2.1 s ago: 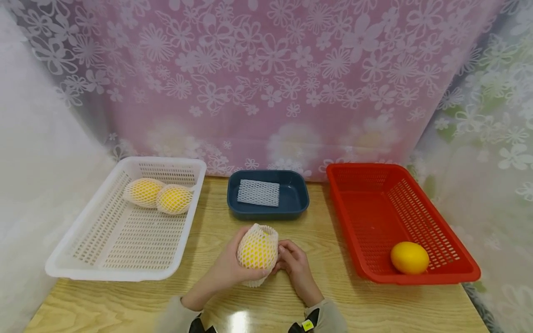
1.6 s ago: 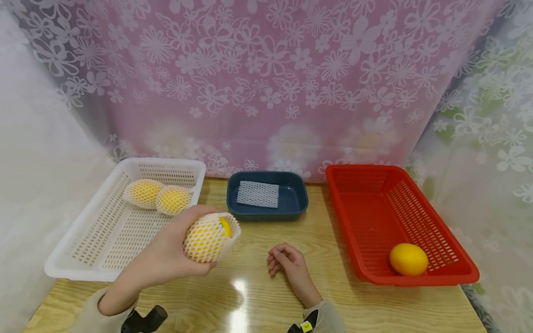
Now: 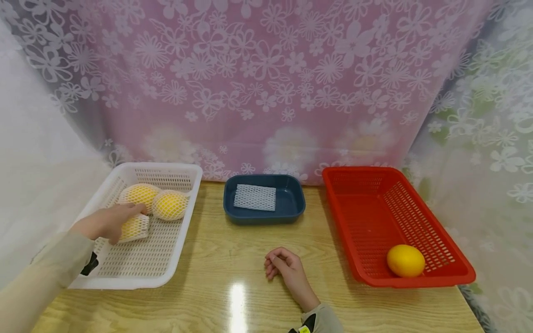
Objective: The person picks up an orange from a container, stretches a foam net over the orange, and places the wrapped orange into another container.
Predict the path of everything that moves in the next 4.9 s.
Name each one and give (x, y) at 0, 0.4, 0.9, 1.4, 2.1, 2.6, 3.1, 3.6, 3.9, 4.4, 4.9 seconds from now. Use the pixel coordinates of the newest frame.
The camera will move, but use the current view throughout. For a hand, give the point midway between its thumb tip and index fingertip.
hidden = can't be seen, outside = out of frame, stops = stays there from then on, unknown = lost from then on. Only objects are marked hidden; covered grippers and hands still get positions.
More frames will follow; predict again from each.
left hand: (137, 227) (136, 223) (143, 213) (176, 196) (252, 247) (280, 270) (283, 275) stops
right hand: (273, 255) (274, 256) (273, 256) (274, 256) (274, 256) (277, 252) (292, 246) (362, 235) (380, 245) (391, 254) (393, 256)

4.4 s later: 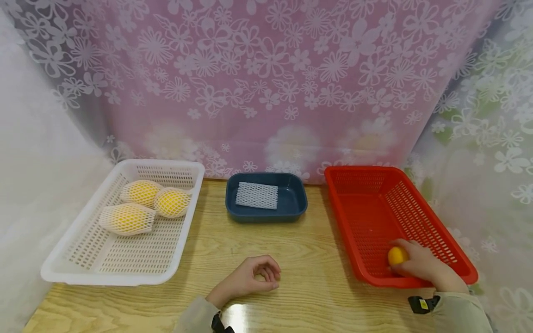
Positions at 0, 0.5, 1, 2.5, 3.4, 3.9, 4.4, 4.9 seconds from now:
orange: (405, 258) (400, 256) (398, 245) (283, 262) (273, 270) (271, 270) (265, 265) (263, 260)
left hand: (285, 278) (285, 277) (285, 277) (281, 262) (284, 268) (283, 270) (280, 264) (277, 257)
right hand: (393, 254) (394, 256) (395, 246) (280, 259) (273, 258) (275, 264) (274, 261) (274, 252)

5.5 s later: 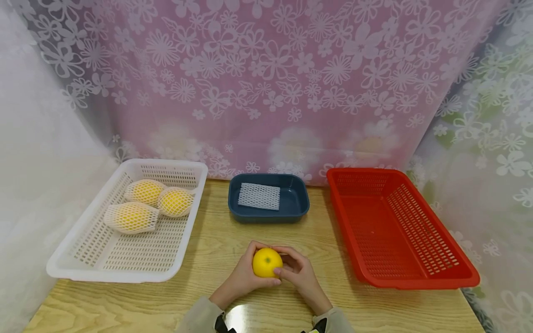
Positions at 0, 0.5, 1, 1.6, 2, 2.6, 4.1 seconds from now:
white foam net sleeve: (259, 196) (259, 196) (259, 196) (259, 196) (258, 197) (259, 198) (268, 184)
right hand: (279, 256) (280, 257) (287, 227) (273, 196) (270, 207) (275, 206) (291, 195)

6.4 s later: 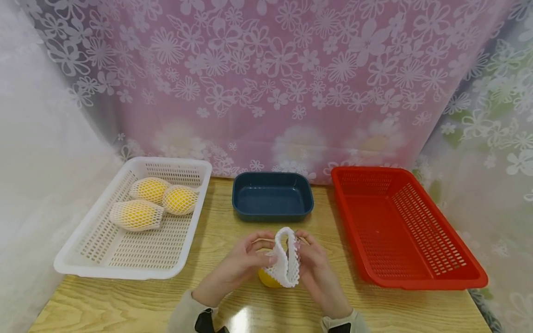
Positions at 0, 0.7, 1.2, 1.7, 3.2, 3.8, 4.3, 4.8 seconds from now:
white foam net sleeve: (283, 258) (279, 250) (278, 253) (276, 261) (273, 271) stops
left hand: (282, 247) (267, 236) (269, 237) (272, 244) (265, 253) (264, 251) (267, 255) (284, 267)
right hand: (301, 240) (303, 243) (303, 240) (298, 244) (292, 253) stops

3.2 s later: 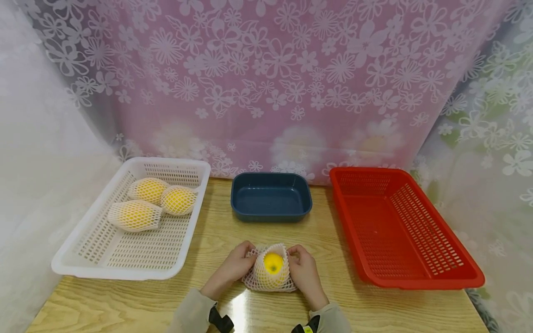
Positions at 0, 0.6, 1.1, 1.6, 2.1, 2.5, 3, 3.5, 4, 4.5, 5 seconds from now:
orange: (273, 269) (273, 269) (273, 269) (274, 269) (273, 268) (269, 257) (264, 248) (264, 248) (255, 246) (263, 251) (263, 252)
white foam net sleeve: (272, 271) (272, 270) (273, 270) (274, 271) (274, 270) (270, 260) (265, 251) (264, 254) (256, 249) (263, 256) (263, 257)
left hand: (263, 253) (263, 252) (266, 255) (283, 267) (283, 267) (280, 255) (274, 245) (274, 245) (266, 236) (274, 242) (274, 241)
right hand: (291, 254) (291, 254) (292, 255) (293, 256) (290, 256) (285, 250) (282, 250) stops

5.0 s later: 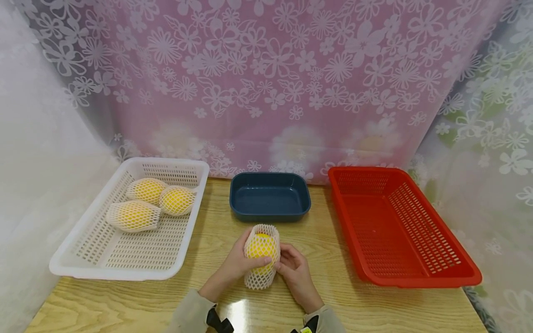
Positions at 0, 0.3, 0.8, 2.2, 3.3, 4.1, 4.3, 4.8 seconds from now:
orange: (261, 252) (262, 252) (270, 251) (265, 254) (261, 260) (173, 216) (166, 217) (169, 226)
white foam net sleeve: (261, 256) (262, 257) (269, 256) (266, 255) (263, 259) (177, 216) (170, 217) (171, 226)
left hand: (273, 240) (272, 239) (273, 240) (277, 250) (268, 259) (188, 217) (179, 218) (179, 227)

